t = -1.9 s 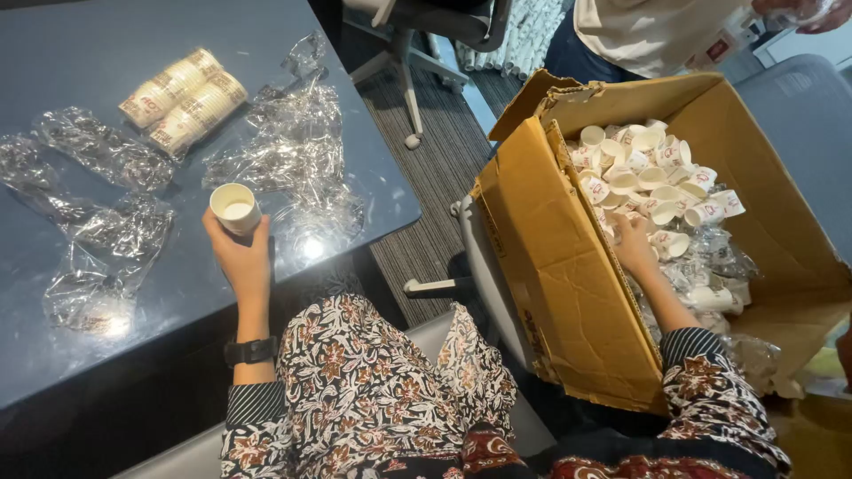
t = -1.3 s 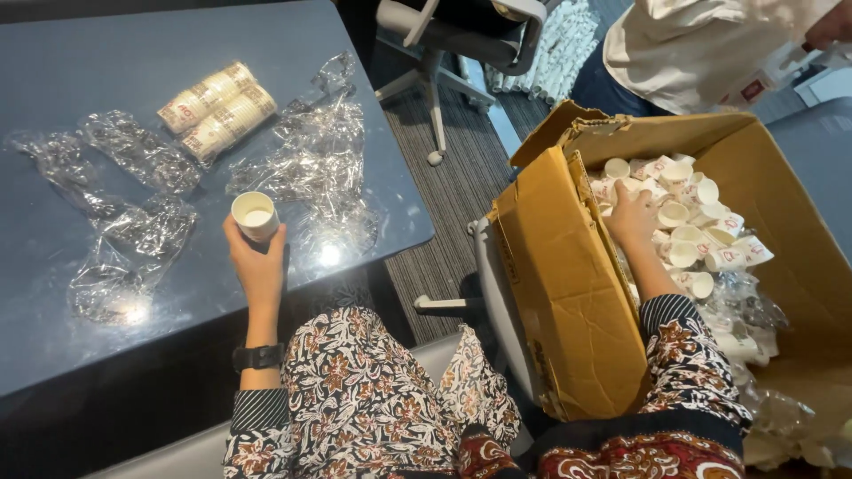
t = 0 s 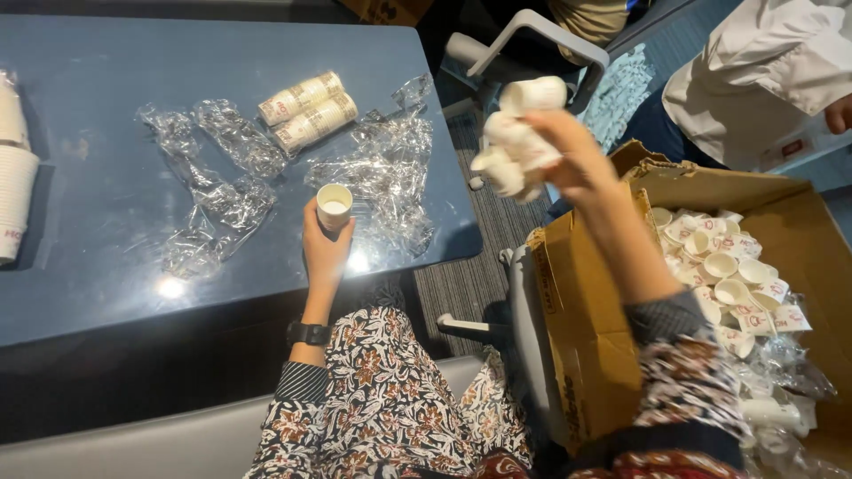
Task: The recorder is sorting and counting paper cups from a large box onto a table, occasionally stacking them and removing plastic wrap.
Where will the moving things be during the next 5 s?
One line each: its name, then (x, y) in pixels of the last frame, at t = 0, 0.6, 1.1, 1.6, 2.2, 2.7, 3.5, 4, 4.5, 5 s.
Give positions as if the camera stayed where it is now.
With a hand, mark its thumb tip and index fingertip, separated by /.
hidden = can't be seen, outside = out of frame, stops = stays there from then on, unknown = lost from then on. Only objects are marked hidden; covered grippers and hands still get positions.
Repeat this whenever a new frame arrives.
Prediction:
white paper cup with red print: (534, 96) (365, 146) (334, 197) hidden hidden hidden hidden hidden hidden hidden
white paper cup with red print: hidden (362, 184) (363, 194) (363, 204) (363, 178) hidden hidden hidden hidden hidden
white paper cup with red print: hidden hidden hidden hidden hidden (365, 193) (365, 195) (331, 190) hidden hidden
white paper cup with red print: hidden (345, 185) (345, 185) (345, 185) (345, 185) (345, 185) (345, 185) (347, 183) (349, 182) (324, 195)
white paper cup with red print: (498, 169) (319, 166) stops
white paper cup with red print: (507, 130) (333, 144) stops
right hand: (535, 115)/(522, 115) (346, 151)/(341, 124) (322, 215)/(312, 189) (373, 201)/(368, 187) (378, 168)/(365, 153) (365, 192)/(358, 176) (368, 187)/(362, 177) (338, 182)/(331, 171) (360, 202)/(352, 192) (330, 225)/(334, 205)

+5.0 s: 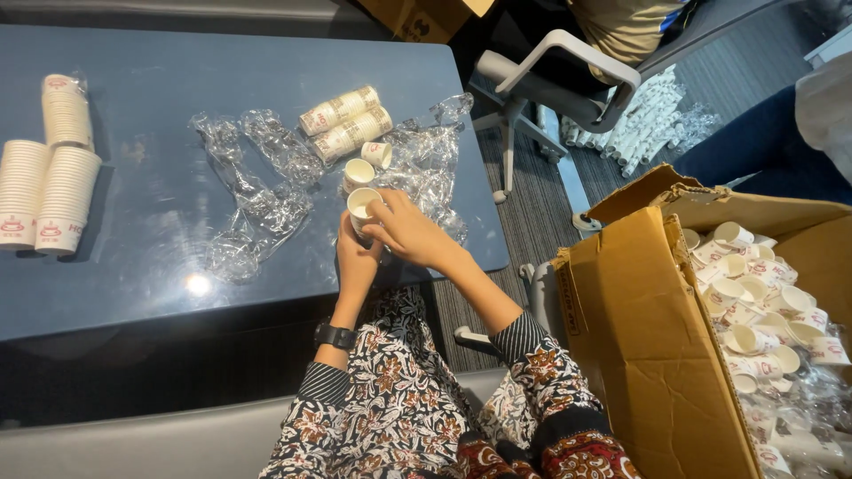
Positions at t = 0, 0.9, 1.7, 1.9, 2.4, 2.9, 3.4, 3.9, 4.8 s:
stack of white paper cups: (363, 217) (371, 215) (366, 217) (365, 213) (376, 207) stops
white paper cup with red print: (358, 174) (380, 149) (368, 207) hidden hidden hidden hidden hidden hidden
white paper cup with red print: (377, 154) (377, 154) (377, 154) (377, 154) (373, 149) (383, 188) hidden hidden hidden
right hand: (367, 232)/(371, 214) (396, 161)/(401, 155) (379, 230)/(378, 223) (378, 222)/(381, 214) (372, 145)/(385, 145) (391, 207)/(393, 198) (651, 165)/(650, 165) (656, 272)/(640, 279) (665, 292)/(666, 287)

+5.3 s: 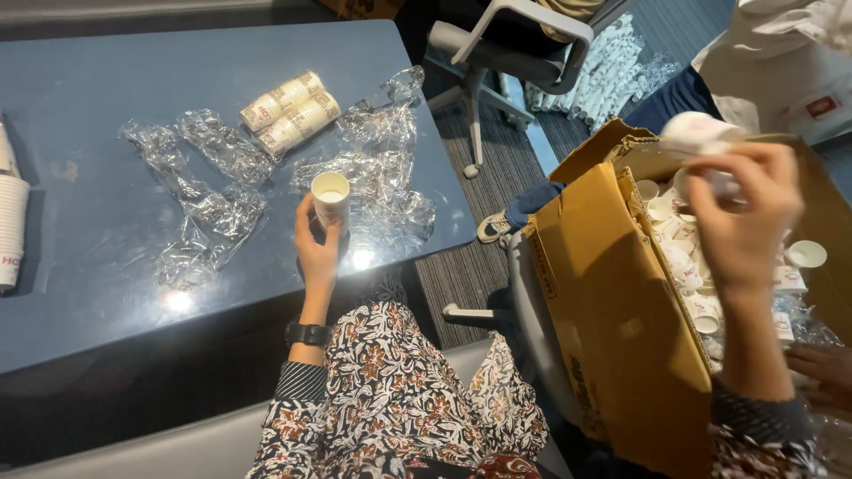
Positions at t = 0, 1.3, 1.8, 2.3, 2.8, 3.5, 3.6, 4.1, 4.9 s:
white paper cup with red print: (698, 136) (325, 183) hidden hidden hidden hidden hidden hidden hidden
white paper cup with red print: (703, 186) (302, 208) (302, 208) (293, 182) hidden hidden hidden hidden hidden
left hand: (339, 218)/(314, 193) (344, 222)/(313, 196) (312, 232)/(290, 195) (318, 192)/(295, 167) (360, 218)/(306, 169) (328, 189)/(311, 158) (360, 211)/(332, 167) (353, 228)/(330, 201) (351, 232)/(332, 207)
right hand: (690, 172)/(686, 166) (338, 205)/(315, 177) (326, 225)/(312, 183) (337, 236)/(344, 184) (342, 234)/(344, 186) (330, 234)/(346, 196) (333, 234)/(345, 195) (333, 232)/(342, 201) (328, 238)/(337, 204)

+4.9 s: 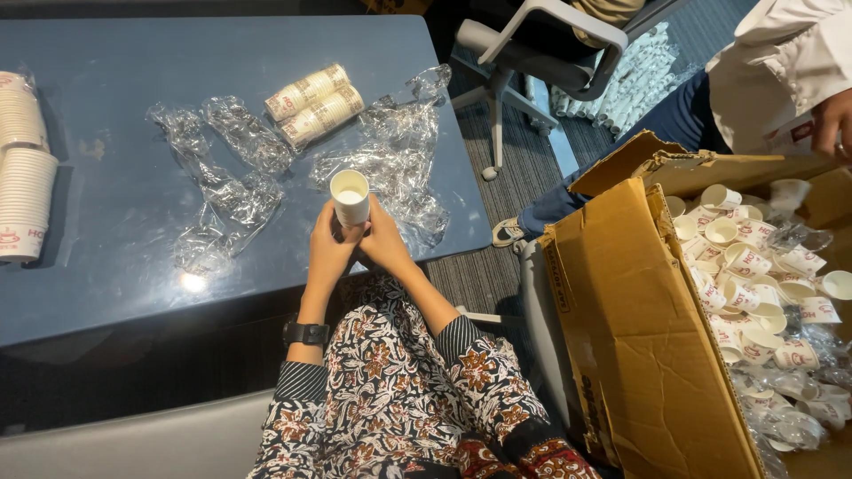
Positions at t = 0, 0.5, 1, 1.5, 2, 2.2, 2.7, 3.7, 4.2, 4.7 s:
stack of white paper cups: (350, 201) (350, 201) (379, 187) (444, 154) (437, 162) (440, 164) (415, 186) (405, 203) (441, 191) (437, 204)
clear plastic sleeve: (414, 217) (414, 217) (414, 217) (414, 217) (414, 217) (414, 217) (414, 217) (414, 217) (414, 217) (374, 216)
left hand: (365, 225)/(348, 199) (364, 225)/(347, 200) (325, 191)/(326, 178) (352, 158)/(345, 155) (368, 247)/(365, 231) (350, 251)/(353, 240) (385, 249)/(372, 216) (388, 238)/(374, 203) (352, 251)/(349, 210) (361, 218)/(361, 210)
right hand: (342, 230)/(353, 197) (341, 230)/(352, 198) (362, 227)/(375, 189) (424, 192)/(439, 153) (413, 200)/(431, 160) (416, 199)/(453, 148) (405, 215)/(464, 141) (391, 231)/(442, 164) (438, 205)/(482, 169) (431, 220)/(478, 181)

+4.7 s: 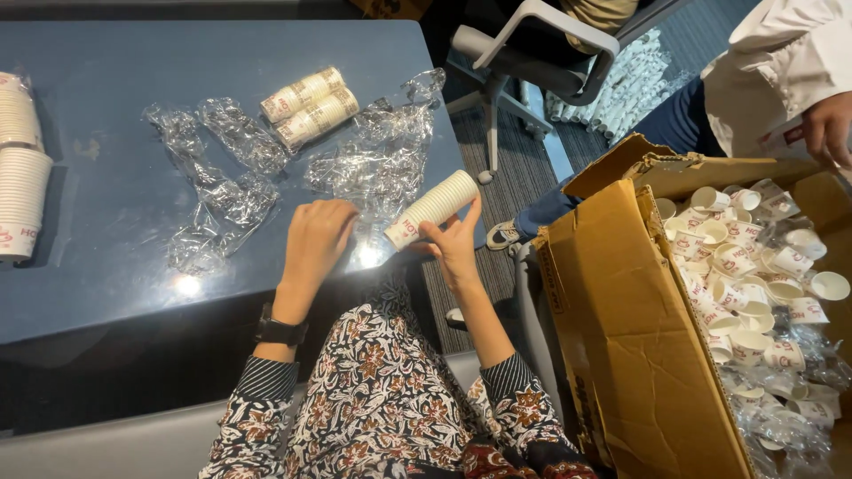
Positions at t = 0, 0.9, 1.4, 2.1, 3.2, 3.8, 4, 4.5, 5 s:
stack of white paper cups: (431, 209) (441, 210) (430, 210) (414, 210) (381, 217) (365, 215) (373, 213) (394, 201) (404, 195)
clear plastic sleeve: (363, 221) (317, 255) (311, 257) (337, 272) (308, 290) (351, 293) (353, 292) (394, 280) (375, 255)
left hand: (355, 221)/(354, 213) (411, 236)/(401, 233) (399, 246)/(393, 203) (380, 224)/(380, 222) (385, 206)/(374, 179) (340, 184)/(371, 182) (354, 184)/(379, 174) (386, 202)/(377, 164) (412, 240)/(377, 176)
right hand: (425, 225)/(472, 187) (425, 222)/(490, 204) (411, 226)/(483, 194) (405, 228)/(459, 185) (398, 214)/(416, 173) (393, 255)/(393, 249) (391, 247)/(393, 243) (420, 210)/(417, 206) (463, 202)/(457, 140)

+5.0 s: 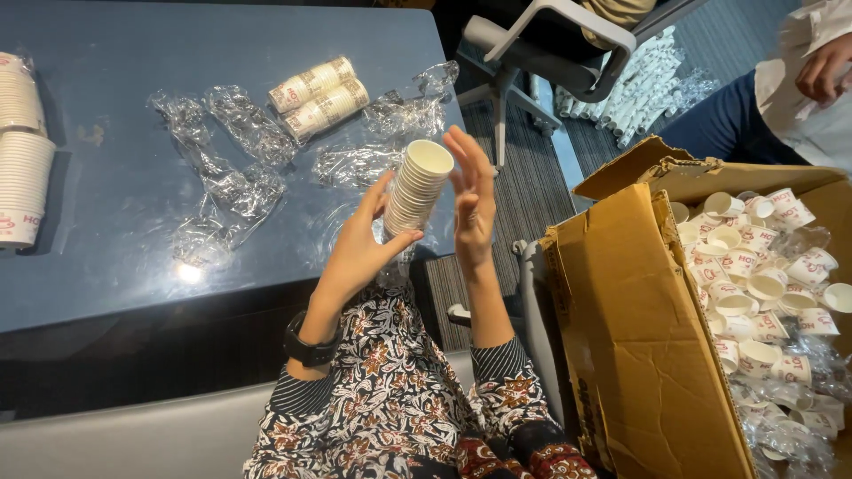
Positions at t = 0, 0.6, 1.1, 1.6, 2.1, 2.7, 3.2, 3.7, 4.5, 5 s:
stack of white paper cups: (414, 190) (386, 206) (387, 199) (385, 200) (375, 202) (362, 187) (367, 201) (370, 214) (373, 212) (385, 207)
clear plastic sleeve: (397, 253) (385, 239) (387, 233) (380, 228) (374, 209) (362, 192) (367, 201) (370, 206) (375, 206) (388, 201)
left hand: (421, 236)/(387, 171) (408, 223)/(391, 180) (406, 211)/(381, 164) (375, 188)/(380, 165) (367, 171)/(373, 160) (358, 219)/(354, 171) (372, 214)/(361, 157) (372, 167)/(364, 149) (383, 166)/(384, 159) (401, 226)/(383, 203)
right hand: (477, 199)/(471, 135) (416, 225)/(402, 199) (432, 225)/(416, 172) (381, 228)/(396, 174) (385, 219)/(399, 170) (390, 181)/(390, 171) (391, 185)/(390, 176) (382, 195)/(384, 184) (361, 234)/(366, 192) (369, 228)/(375, 189)

